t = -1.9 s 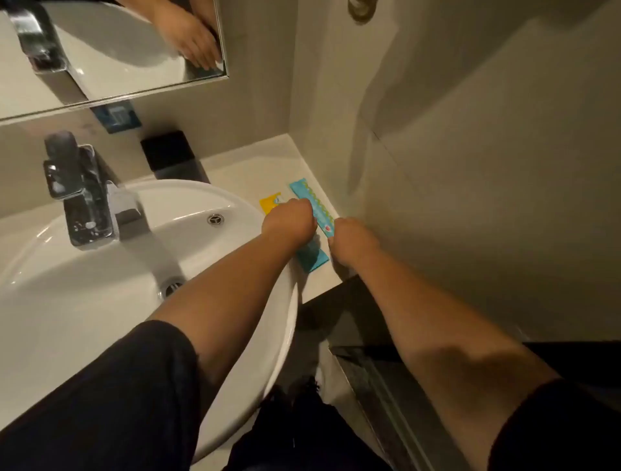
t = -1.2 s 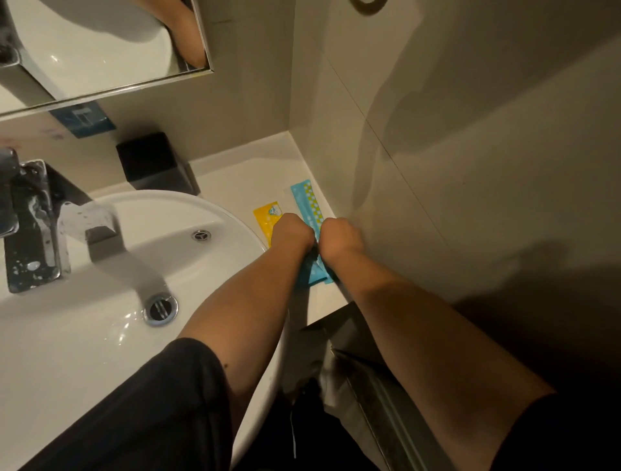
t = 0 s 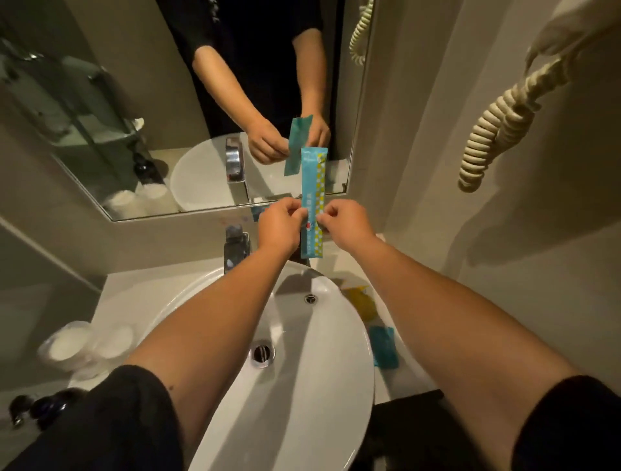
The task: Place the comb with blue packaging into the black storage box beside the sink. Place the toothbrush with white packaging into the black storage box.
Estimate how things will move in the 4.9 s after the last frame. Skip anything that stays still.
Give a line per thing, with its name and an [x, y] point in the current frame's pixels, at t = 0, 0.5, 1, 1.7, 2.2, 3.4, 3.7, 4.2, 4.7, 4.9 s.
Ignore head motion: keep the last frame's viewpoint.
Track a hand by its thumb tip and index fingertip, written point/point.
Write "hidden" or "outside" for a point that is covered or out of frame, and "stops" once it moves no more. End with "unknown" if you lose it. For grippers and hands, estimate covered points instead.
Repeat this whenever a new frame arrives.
comb in long blue packet: [313, 203] [282, 194] [284, 221] [287, 224] [286, 223] [286, 217] stops
left hand: [304, 209]/[307, 209] [270, 203]/[275, 206] [276, 231]/[278, 235] [277, 233]/[277, 237] [276, 233]/[276, 237] [337, 274]/[328, 262] [366, 291]/[357, 278] [399, 306]/[393, 298] [392, 310]/[386, 312] [391, 309]/[386, 310]
right hand: [318, 217]/[325, 225] [287, 208]/[291, 213] [293, 236]/[300, 241] [296, 238]/[303, 242] [295, 238]/[302, 243] [359, 269]/[362, 257] [390, 299]/[395, 287] [421, 336]/[424, 333] [412, 331]/[409, 324] [408, 321]/[407, 320]

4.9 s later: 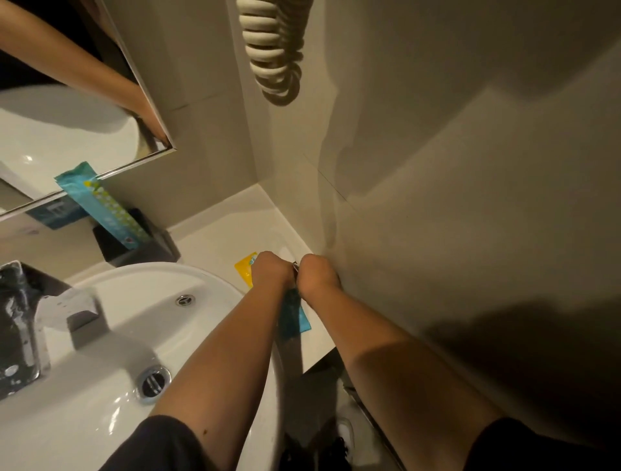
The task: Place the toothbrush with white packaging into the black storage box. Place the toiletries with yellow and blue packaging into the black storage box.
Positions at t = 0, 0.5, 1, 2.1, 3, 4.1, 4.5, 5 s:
toothbrush in white packet: [295, 267] [295, 263] [255, 224] [92, 197] [123, 228] [109, 220] stops
left hand: [288, 269]/[282, 273] [285, 263]/[287, 267] [243, 223]/[242, 227] [70, 202]/[81, 202] [101, 232]/[114, 236] [173, 253]/[161, 249] [193, 282]/[179, 274] [195, 284]/[173, 256]
right hand: [308, 275]/[307, 273] [305, 265]/[309, 264] [267, 233]/[264, 236] [102, 202]/[108, 211] [132, 231]/[143, 240] [221, 229]/[226, 227] [286, 294]/[292, 286] [282, 315]/[294, 298]

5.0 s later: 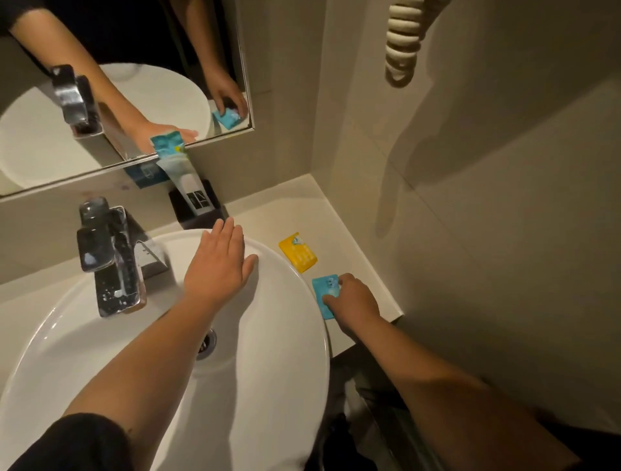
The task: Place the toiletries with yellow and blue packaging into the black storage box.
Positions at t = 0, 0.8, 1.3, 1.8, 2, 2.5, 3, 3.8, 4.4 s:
small yellow sachet: [298, 253] hidden hidden [219, 164] [185, 166] [181, 183] [189, 211] stops
small blue sachet: [328, 295] [294, 251] [296, 258] [231, 187] [198, 187] [191, 199] [193, 215] stops
left hand: [252, 254]/[235, 227] [254, 251]/[235, 228] [254, 251]/[235, 228] [253, 255]/[234, 235] [253, 255]/[234, 235] [252, 255]/[234, 237] [254, 251]/[235, 233] [253, 253]/[236, 226] [250, 277]/[235, 246]
right hand: [325, 296]/[337, 283] [298, 245]/[313, 246] [289, 261]/[299, 252] [232, 192]/[232, 177] [196, 189]/[196, 172] [191, 201]/[192, 184] [202, 202]/[198, 194] [244, 210]/[242, 199] [276, 270]/[279, 236]

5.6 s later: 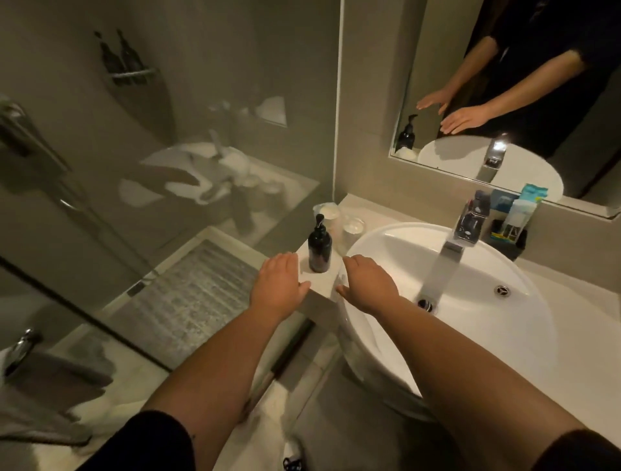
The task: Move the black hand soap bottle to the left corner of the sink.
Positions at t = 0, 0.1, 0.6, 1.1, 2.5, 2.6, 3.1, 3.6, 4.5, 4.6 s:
black pump soap bottle: [319, 250] [319, 250] [319, 250] [320, 246] [378, 187] [381, 190] [388, 197] stops
left hand: [310, 279]/[295, 253] [302, 270]/[287, 245] [312, 251]/[302, 230] [315, 249]/[312, 230] [370, 186]/[376, 173] [373, 189]/[380, 177] [381, 195]/[386, 181] [381, 194]/[386, 181] [374, 190]/[372, 182] [370, 192]/[367, 185]
right hand: [335, 285]/[345, 262] [322, 275]/[332, 253] [326, 249]/[331, 226] [322, 254]/[322, 234] [376, 191]/[382, 178] [378, 194]/[385, 182] [386, 199]/[393, 189] [385, 198]/[394, 189] [386, 199]/[393, 193] [384, 203]/[390, 199]

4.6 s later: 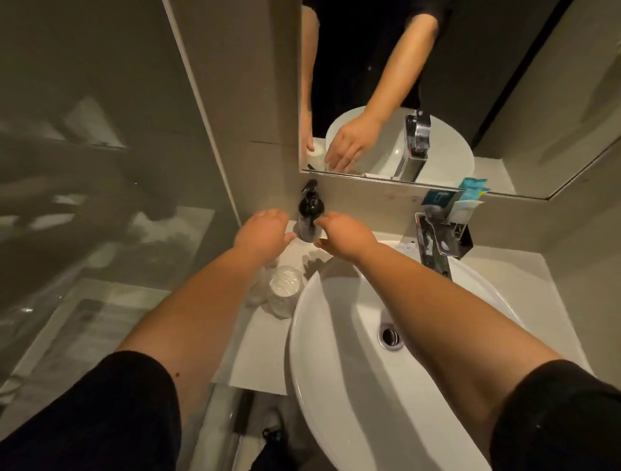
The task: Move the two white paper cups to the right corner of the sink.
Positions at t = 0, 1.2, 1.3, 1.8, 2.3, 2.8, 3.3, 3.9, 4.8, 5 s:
wrapped white paper cup: [285, 289] [283, 285] [283, 281] [300, 275] [361, 346] [471, 355] [536, 277] [513, 249] [493, 246] [494, 245]
left hand: [293, 231]/[284, 219] [282, 295]/[272, 293] [281, 290]/[270, 286] [296, 286]/[284, 285] [360, 362]/[347, 334] [473, 369]/[460, 343] [543, 285]/[528, 270] [512, 253]/[504, 248] [490, 253]/[482, 246] [490, 257]/[482, 244]
right hand: [316, 242]/[319, 230] [292, 296]/[291, 279] [289, 294]/[287, 274] [309, 292]/[306, 268] [370, 369]/[368, 331] [481, 379]/[481, 344] [552, 294]/[545, 271] [524, 263]/[516, 244] [501, 255]/[503, 243] [499, 256]/[503, 244]

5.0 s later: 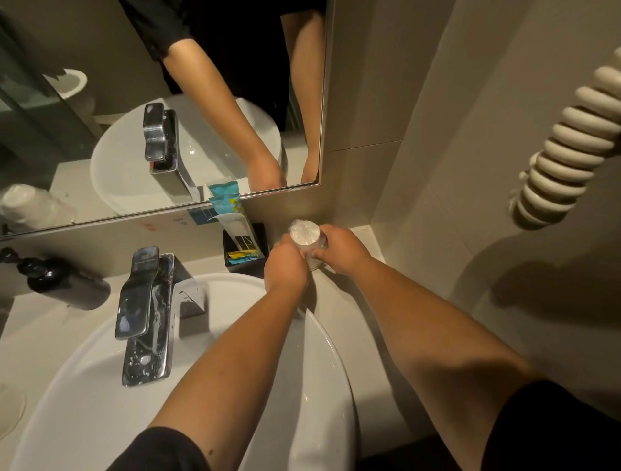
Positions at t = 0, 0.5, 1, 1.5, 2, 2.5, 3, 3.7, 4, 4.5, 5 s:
wrapped white paper cup: [9, 410] [9, 410] [9, 410] [9, 410] [9, 410] [9, 410] outside outside [48, 416] [234, 406] [337, 328]
left hand: [301, 257]/[293, 243] [303, 262]/[297, 237] [317, 341]/[302, 311] outside outside outside outside outside outside outside/[203, 438] [336, 369]/[322, 328]
right hand: [307, 254]/[315, 235] [329, 257]/[334, 229] [341, 346]/[350, 307] outside/[247, 422] outside outside outside outside outside/[50, 441] outside/[242, 425] [353, 373]/[361, 363]

